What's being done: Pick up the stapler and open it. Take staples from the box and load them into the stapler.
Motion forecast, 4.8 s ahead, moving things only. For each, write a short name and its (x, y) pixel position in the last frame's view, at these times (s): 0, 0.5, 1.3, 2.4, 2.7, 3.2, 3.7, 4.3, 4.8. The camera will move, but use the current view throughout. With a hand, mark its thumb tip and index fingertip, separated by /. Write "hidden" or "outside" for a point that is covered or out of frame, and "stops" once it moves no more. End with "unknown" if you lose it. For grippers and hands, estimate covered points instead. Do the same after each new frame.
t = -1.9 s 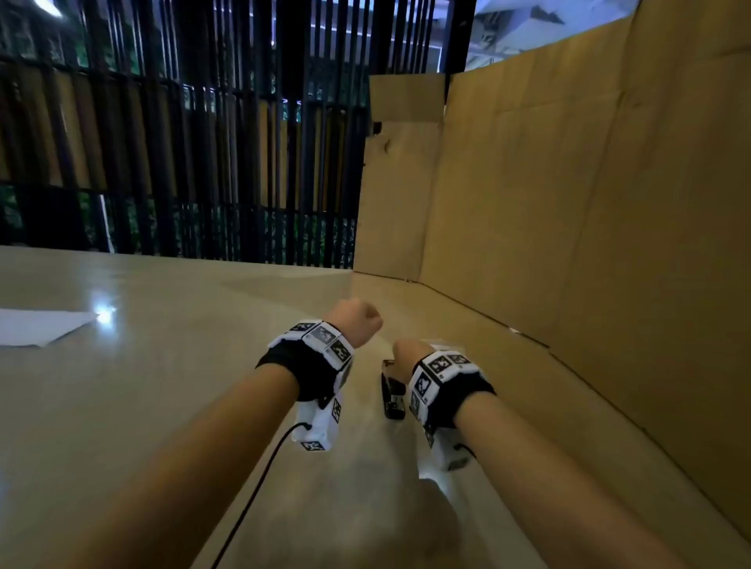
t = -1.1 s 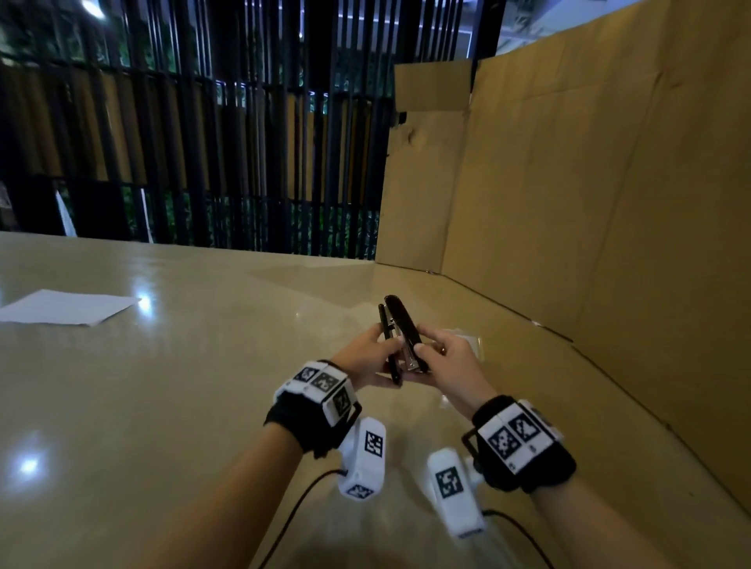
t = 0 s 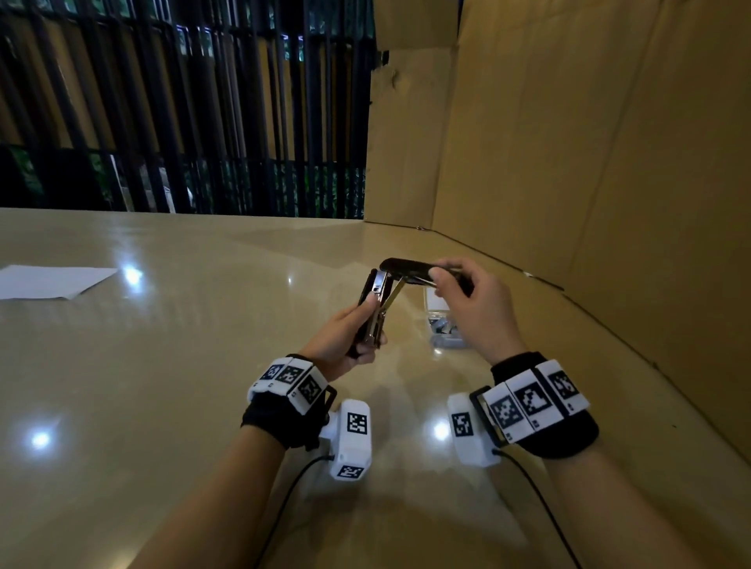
black stapler: (392, 291) (437, 320) (426, 320) (343, 292) (328, 292) (333, 297) (334, 298) (341, 301) (344, 303)
strip of staples: hidden hidden hidden hidden hidden hidden hidden (426, 299) (400, 327)
left hand: (374, 295)/(381, 319) (403, 328)/(414, 349) (417, 336)/(425, 338) (338, 269)/(358, 283) (315, 271)/(339, 278) (321, 277)/(346, 286) (321, 278)/(345, 288) (329, 285)/(351, 293) (334, 292)/(352, 298)
right hand: (435, 268)/(429, 263) (510, 241)/(515, 256) (484, 256)/(477, 269) (480, 292)/(472, 301) (471, 314)/(467, 320) (465, 322)/(467, 322) (437, 320)/(454, 322) (427, 309)/(418, 294) (401, 317)/(394, 310)

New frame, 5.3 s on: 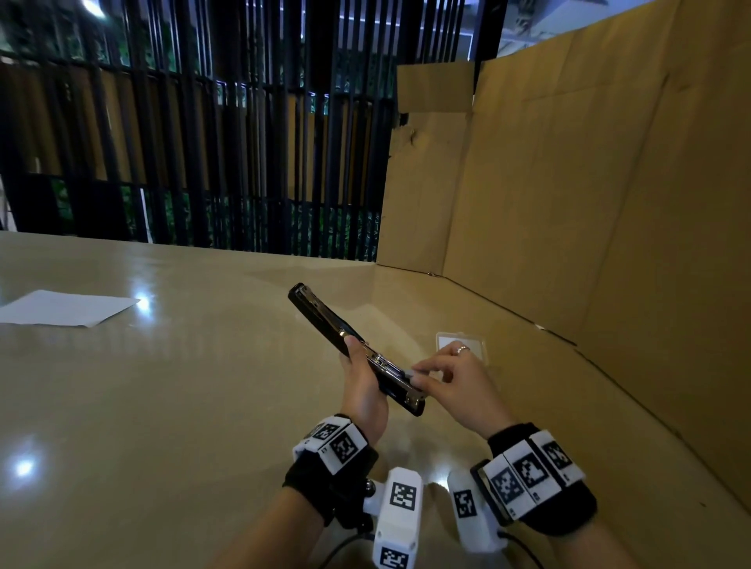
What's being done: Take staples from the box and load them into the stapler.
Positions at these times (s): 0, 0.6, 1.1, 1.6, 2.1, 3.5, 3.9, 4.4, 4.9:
black stapler: (357, 348) (361, 349) (358, 349) (356, 349) (333, 343) (333, 345) (340, 349) (349, 352) (352, 344)
strip of staples: hidden hidden hidden hidden hidden (467, 345) (457, 369) (419, 357) (384, 359)
left hand: (350, 337)/(361, 339) (351, 336)/(362, 339) (347, 334)/(360, 339) (347, 334)/(357, 338) (323, 332)/(332, 329) (320, 331)/(328, 331) (327, 336)/(337, 334) (338, 336)/(349, 336) (341, 330)/(359, 335)
right hand: (411, 373)/(410, 360) (406, 368)/(404, 360) (405, 371)/(404, 362) (406, 375)/(398, 356) (479, 348)/(462, 349) (468, 349)/(469, 343) (466, 364)/(455, 363) (423, 358)/(416, 351) (392, 362)/(382, 349)

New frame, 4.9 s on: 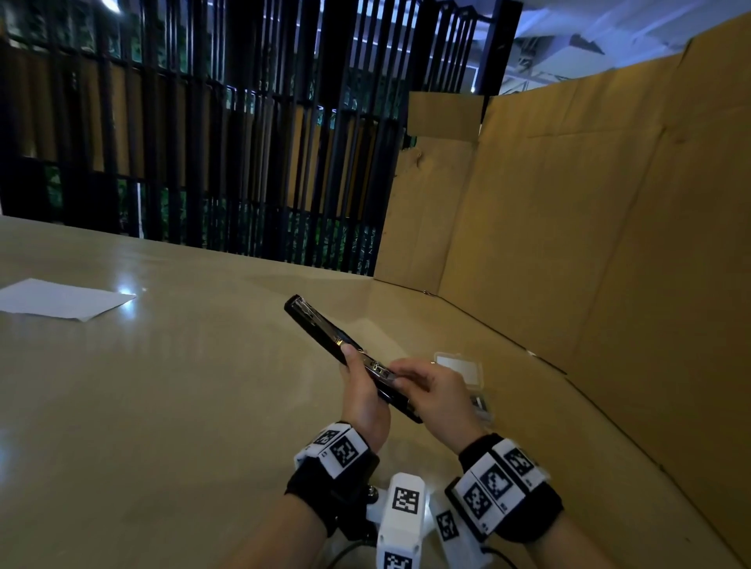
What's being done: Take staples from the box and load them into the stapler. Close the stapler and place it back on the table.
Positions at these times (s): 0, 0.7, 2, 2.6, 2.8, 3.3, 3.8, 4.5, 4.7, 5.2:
black stapler: (354, 358) (352, 355) (345, 350) (366, 337) (367, 336) (367, 346) (380, 367) (386, 371) stops
strip of staples: (388, 375) (390, 375) (390, 384) (396, 375) (398, 371) (403, 363) (398, 403) (399, 409) stops
left hand: (346, 343)/(361, 349) (346, 343)/(366, 345) (341, 340)/(349, 342) (368, 343)/(369, 323) (370, 343)/(380, 334) (364, 330)/(376, 340) (376, 337)/(396, 367) (383, 343)/(414, 373) (382, 346)/(412, 370) (387, 347)/(416, 370)
right hand: (397, 378)/(387, 365) (393, 379)/(385, 364) (396, 384)/(402, 386) (386, 364)/(395, 388) (387, 366)/(393, 387) (397, 371)/(408, 370) (397, 417)/(404, 400) (401, 428)/(405, 407) stops

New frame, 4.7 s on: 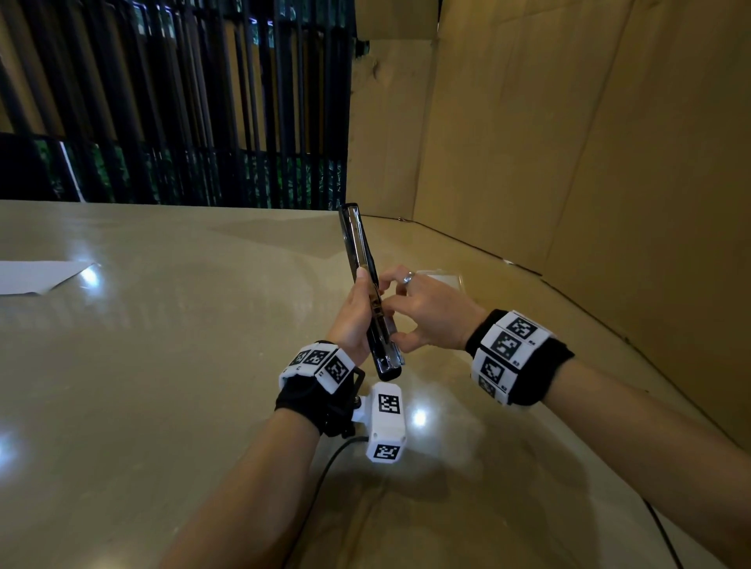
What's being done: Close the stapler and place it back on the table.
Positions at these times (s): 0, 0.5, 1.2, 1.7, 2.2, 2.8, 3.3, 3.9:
black stapler: (370, 292) (373, 293) (376, 294) (376, 293) (355, 282) (352, 286) (388, 298) (401, 304)
left hand: (362, 267)/(395, 286) (367, 268)/(399, 286) (369, 267)/(403, 293) (369, 268)/(401, 294) (340, 264)/(370, 284) (318, 272)/(360, 281) (364, 279)/(357, 279) (375, 296)/(378, 305)
right hand: (395, 342)/(396, 321) (394, 344)/(395, 324) (394, 344)/(396, 327) (395, 345)/(398, 333) (384, 321)/(382, 283) (394, 309)/(396, 291) (398, 307)/(409, 252) (406, 322)/(408, 291)

